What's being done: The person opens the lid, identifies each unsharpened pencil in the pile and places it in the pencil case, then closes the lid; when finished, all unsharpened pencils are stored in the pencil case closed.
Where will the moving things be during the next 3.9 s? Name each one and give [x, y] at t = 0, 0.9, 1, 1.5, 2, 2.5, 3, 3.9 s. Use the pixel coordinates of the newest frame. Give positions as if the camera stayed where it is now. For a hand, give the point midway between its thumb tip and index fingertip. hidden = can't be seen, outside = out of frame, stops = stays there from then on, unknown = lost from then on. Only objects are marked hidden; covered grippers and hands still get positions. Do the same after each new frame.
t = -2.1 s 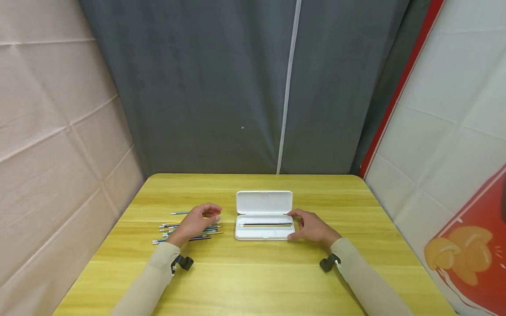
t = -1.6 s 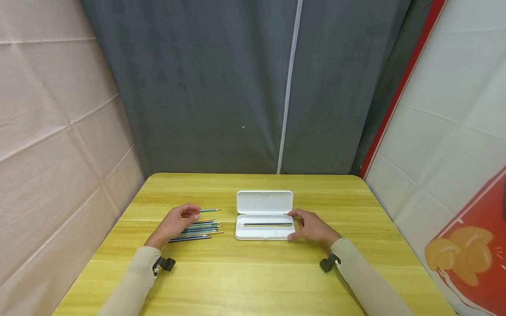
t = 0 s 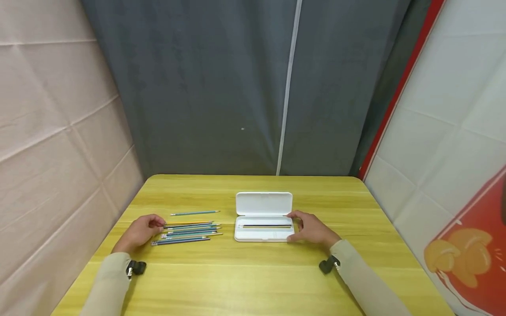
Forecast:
dark striped unsharpened pencil: [186, 225] [187, 222] [187, 222] [187, 221] [171, 222] [181, 217] [188, 212] [214, 213]
left hand: [161, 229] [163, 229] [163, 229] [163, 230] [162, 225] [166, 220] [168, 214] [195, 214]

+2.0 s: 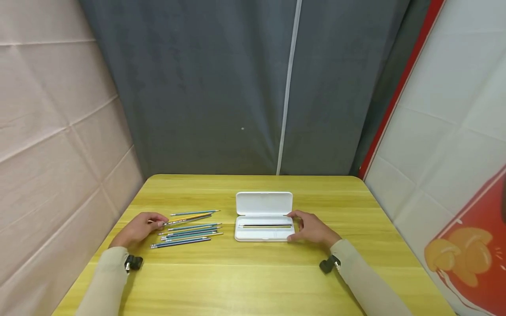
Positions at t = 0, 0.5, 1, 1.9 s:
dark striped unsharpened pencil: [172, 222] [182, 217] [188, 212] [215, 213]
left hand: [163, 225] [166, 220] [168, 214] [195, 214]

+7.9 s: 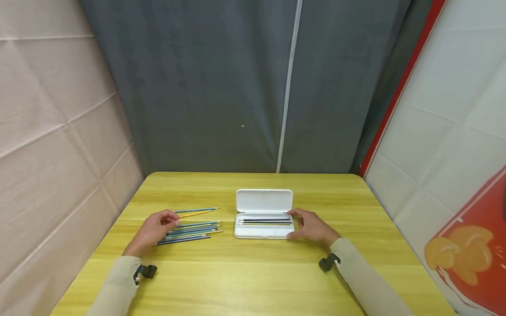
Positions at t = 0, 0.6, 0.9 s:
left hand: [177, 222] [165, 234] [164, 236]

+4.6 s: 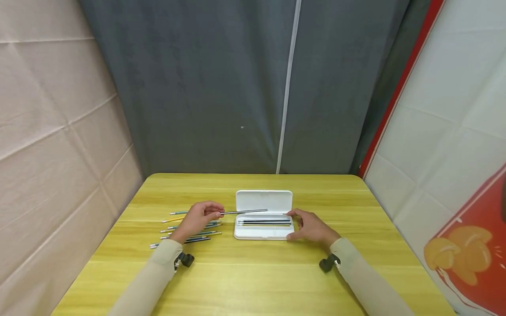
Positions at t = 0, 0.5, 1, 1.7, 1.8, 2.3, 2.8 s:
blue striped unsharpened pencil: [240, 212] [254, 216] [260, 216] [264, 220] stops
left hand: [221, 213] [235, 215] [243, 216] [248, 220] stops

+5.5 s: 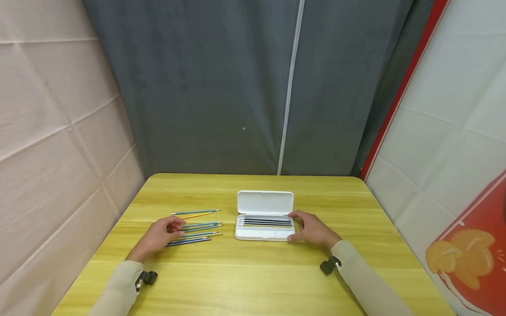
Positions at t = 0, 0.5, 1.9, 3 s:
yellow unsharpened pencil: [196, 235] [196, 235] [195, 235] [211, 222]
left hand: [183, 231] [175, 239] [172, 240] [187, 227]

